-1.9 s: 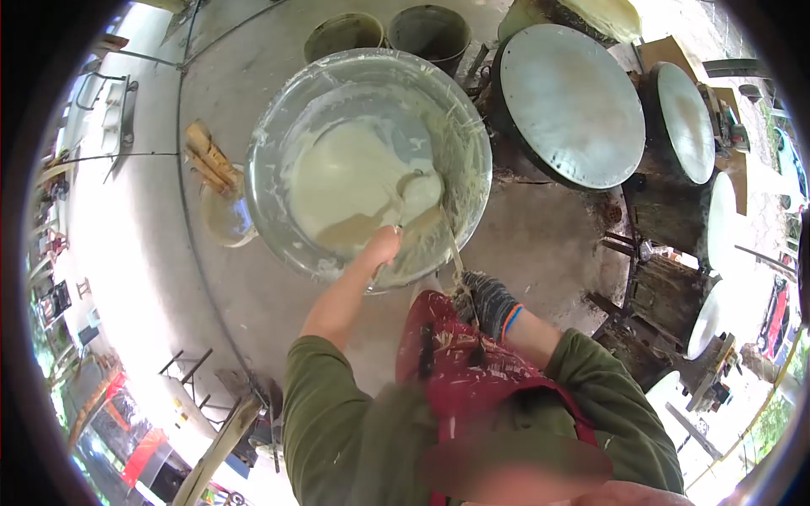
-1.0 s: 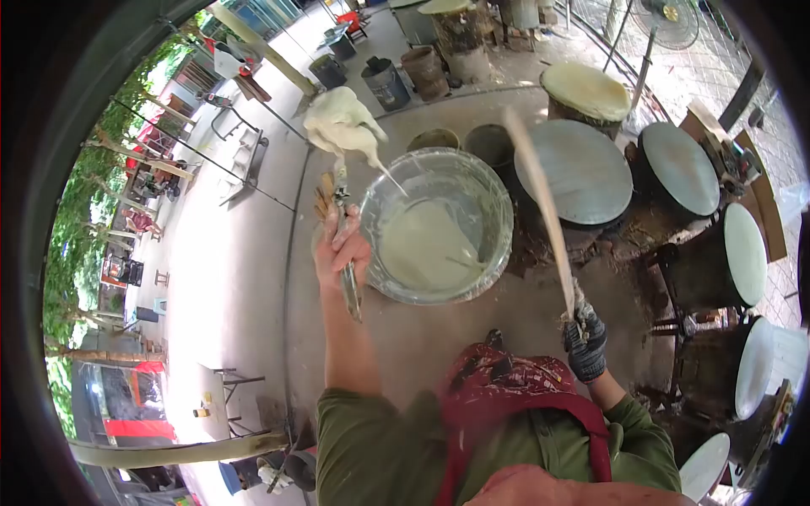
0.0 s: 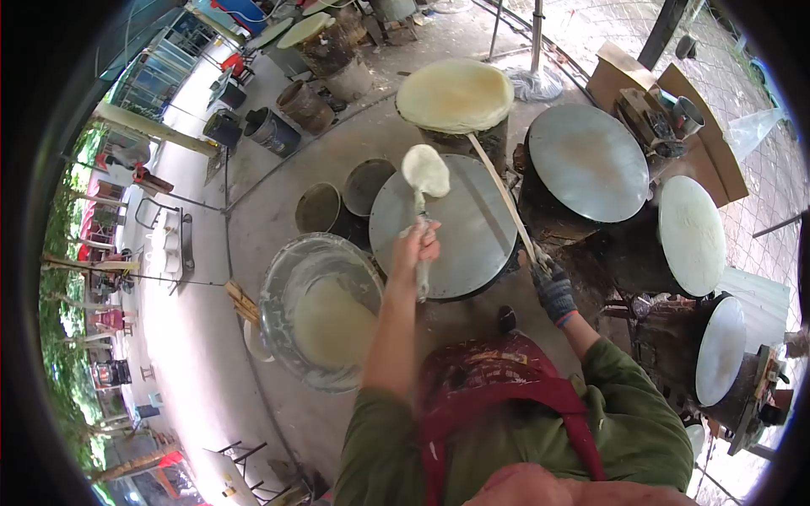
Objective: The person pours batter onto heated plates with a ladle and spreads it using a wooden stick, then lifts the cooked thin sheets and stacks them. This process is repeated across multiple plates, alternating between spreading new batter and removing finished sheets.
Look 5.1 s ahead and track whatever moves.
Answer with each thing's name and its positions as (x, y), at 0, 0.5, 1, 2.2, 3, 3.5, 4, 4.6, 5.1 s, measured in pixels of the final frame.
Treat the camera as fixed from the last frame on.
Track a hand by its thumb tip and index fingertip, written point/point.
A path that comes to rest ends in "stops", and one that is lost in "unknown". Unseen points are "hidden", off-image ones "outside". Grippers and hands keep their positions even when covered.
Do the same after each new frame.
metal ladle: (420, 206) (355, 195) (344, 227) (362, 305) (372, 262) (432, 311) (330, 366) (372, 360) (418, 340)
long wooden spreading stick: (505, 196) (476, 199) (467, 200) (438, 180) (430, 192) (483, 231) (432, 272) (471, 232) (487, 256)
left hand: (423, 220)/(437, 226) (385, 227)/(373, 223) (359, 269)/(360, 267) (386, 325)/(388, 329) (385, 283)/(379, 291) (433, 345)/(426, 347) (352, 388)/(356, 390) (398, 380)/(402, 382) (445, 360)/(449, 361)
right hand: (533, 266)/(533, 254) (490, 251)/(490, 246) (493, 239)/(502, 236) (480, 189)/(476, 186) (480, 188)/(478, 187) (518, 245)/(510, 250) (451, 303)/(445, 304) (504, 286)/(505, 282) (531, 263)/(533, 255)

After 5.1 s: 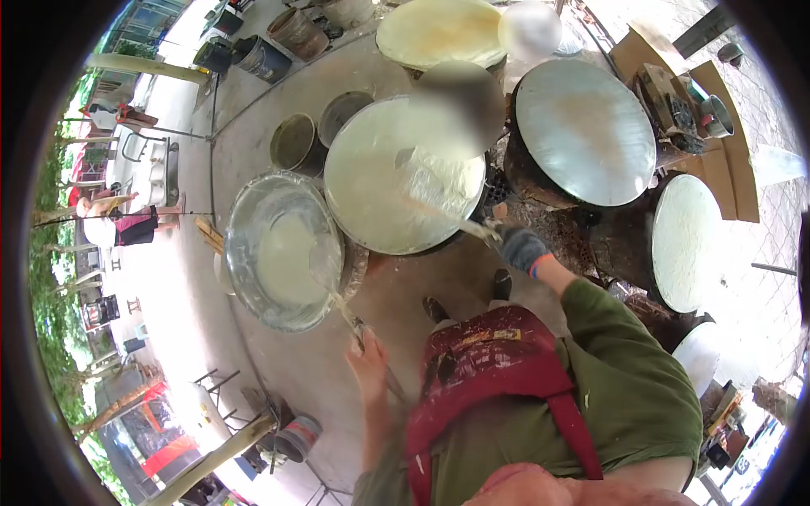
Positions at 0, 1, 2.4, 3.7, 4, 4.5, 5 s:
metal ladle: (342, 305) (354, 276) (359, 150) (525, 76) (493, 101) (490, 123) (490, 137)
long wooden spreading stick: (443, 215) (474, 155) (398, 243) (615, 111) (606, 110) (607, 104) (598, 88)
left hand: (368, 330)/(373, 331) (381, 300)/(389, 307) (346, 176)/(366, 187) (525, 112)/(522, 120) (498, 139)/(494, 145) (511, 161)/(507, 172) (505, 169)/(501, 180)
right hand: (492, 231)/(496, 222) (511, 200)/(509, 207) (447, 266)/(449, 258) (636, 168)/(634, 170) (627, 156)/(621, 159) (642, 144)/(636, 142) (639, 127)/(637, 131)

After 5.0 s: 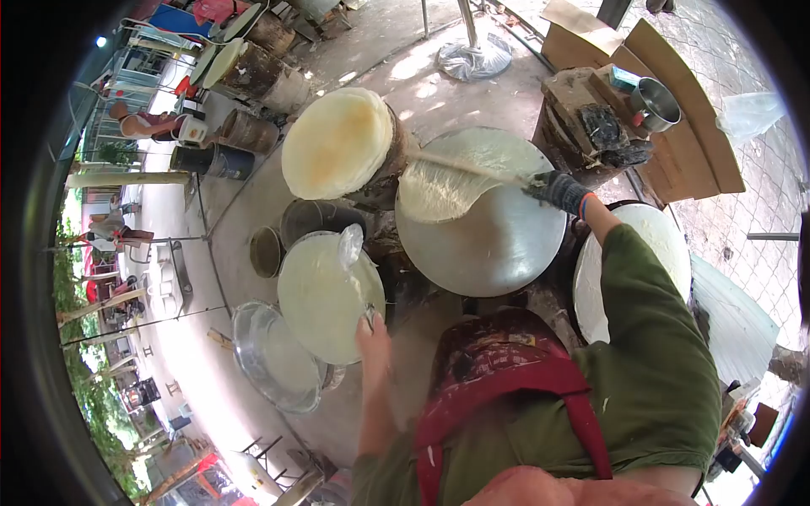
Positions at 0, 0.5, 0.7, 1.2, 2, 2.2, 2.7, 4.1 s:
metal ladle: (358, 288) (393, 254) (404, 293) (332, 307) (349, 339) (363, 347) (385, 337) (479, 212)
long wooden spreading stick: (471, 168) (460, 204) (470, 247) (400, 240) (502, 238) (496, 258) (519, 210) (558, 272)
left hand: (376, 314)/(376, 322) (396, 285)/(387, 289) (402, 330)/(395, 332) (347, 347)/(347, 347) (370, 371)/(373, 370) (387, 378)/(389, 376) (405, 373)/(408, 373) (479, 223)/(476, 232)
right hand: (529, 195)/(531, 196) (527, 212)/(527, 209) (541, 254)/(543, 255) (424, 297)/(422, 295) (509, 305)/(514, 303) (526, 309)/(529, 310) (554, 265)/(559, 263) (559, 315)/(561, 306)

